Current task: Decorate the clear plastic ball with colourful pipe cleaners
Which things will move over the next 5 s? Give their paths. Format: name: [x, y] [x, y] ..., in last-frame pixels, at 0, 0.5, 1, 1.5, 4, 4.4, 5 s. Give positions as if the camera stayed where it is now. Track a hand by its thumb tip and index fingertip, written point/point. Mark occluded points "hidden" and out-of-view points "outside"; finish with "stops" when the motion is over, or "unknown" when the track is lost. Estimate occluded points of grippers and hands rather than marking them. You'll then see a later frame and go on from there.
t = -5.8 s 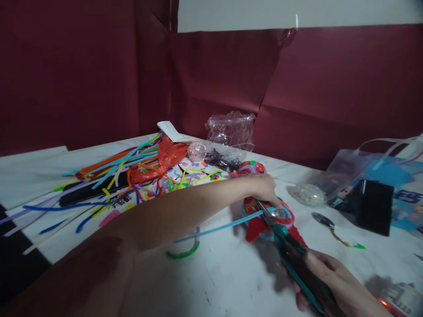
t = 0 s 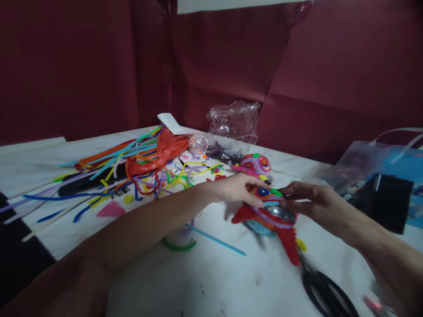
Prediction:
pipe-cleaner-decorated ball with red fins: [271, 213] [271, 212] [270, 212] [268, 213] [249, 199] stops
green-handled pliers: hidden hidden hidden hidden hidden [294, 239] [284, 228]
left hand: [264, 209]/[273, 190] [263, 208]/[271, 190] [267, 206]/[271, 191] [271, 207]/[261, 194] [254, 186]/[249, 192] [250, 183]/[247, 191] [250, 182]/[247, 193]
right hand: [279, 203]/[278, 200] [279, 201]/[279, 202] [278, 201]/[276, 200] [270, 202]/[268, 197] unknown

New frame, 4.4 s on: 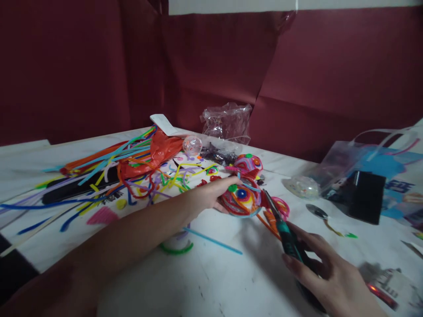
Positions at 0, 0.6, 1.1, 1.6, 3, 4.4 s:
green-handled pliers: [287, 236] [278, 226] [262, 219] [265, 215] [269, 221] [272, 222]
right hand: [287, 253]/[281, 227] [269, 236]/[271, 214] [258, 226]/[262, 205] [262, 226]/[264, 208] [264, 224]/[260, 218] [268, 221]/[263, 217]

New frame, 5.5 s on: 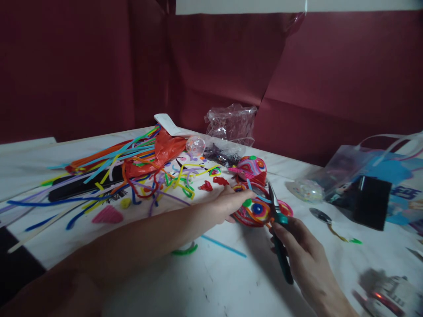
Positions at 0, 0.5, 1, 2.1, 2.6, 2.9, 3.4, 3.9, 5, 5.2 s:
pipe-cleaner-decorated ball with red fins: [253, 208] [253, 208] [253, 209] [254, 206] [262, 210] [269, 212] [278, 219] [275, 218] stops
green-handled pliers: [279, 225] [282, 226] [283, 229] [313, 232] [299, 258] [289, 276] [271, 310] stops
left hand: [257, 193]/[244, 192] [257, 195]/[245, 193] [258, 193]/[242, 191] [256, 193]/[246, 193] [269, 202]/[264, 198] [279, 208]/[278, 201] [282, 221]/[284, 205] [277, 222]/[282, 208] [281, 222]/[283, 195] [288, 222]/[281, 193]
right hand: [272, 221]/[271, 219] [266, 225]/[272, 224] [268, 223]/[274, 233] [303, 234]/[299, 231] unknown

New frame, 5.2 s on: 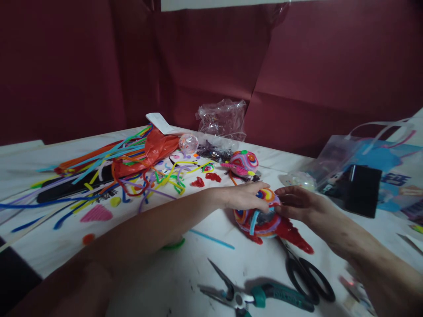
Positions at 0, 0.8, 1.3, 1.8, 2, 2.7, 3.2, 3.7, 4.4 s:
left hand: [271, 213]/[268, 186] [269, 210]/[271, 193] [273, 213]/[273, 195] [274, 209]/[272, 195] [272, 208]/[271, 194] [277, 212]/[271, 191] [278, 208]/[268, 187] [267, 205]/[264, 184] [262, 201]/[250, 186]
right hand: [273, 208]/[277, 197] [274, 202]/[274, 196] [274, 205]/[275, 199] [274, 201]/[274, 197] [277, 193]/[273, 194] [272, 205]/[266, 191] [274, 203]/[270, 190] [279, 205]/[275, 193] [278, 201]/[274, 193]

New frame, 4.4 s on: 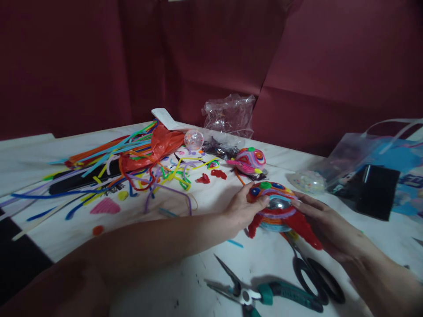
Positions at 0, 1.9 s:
pipe-cleaner-decorated ball with red fins: [272, 207] [265, 198]
left hand: [270, 198]/[257, 183] [258, 193]/[254, 182]

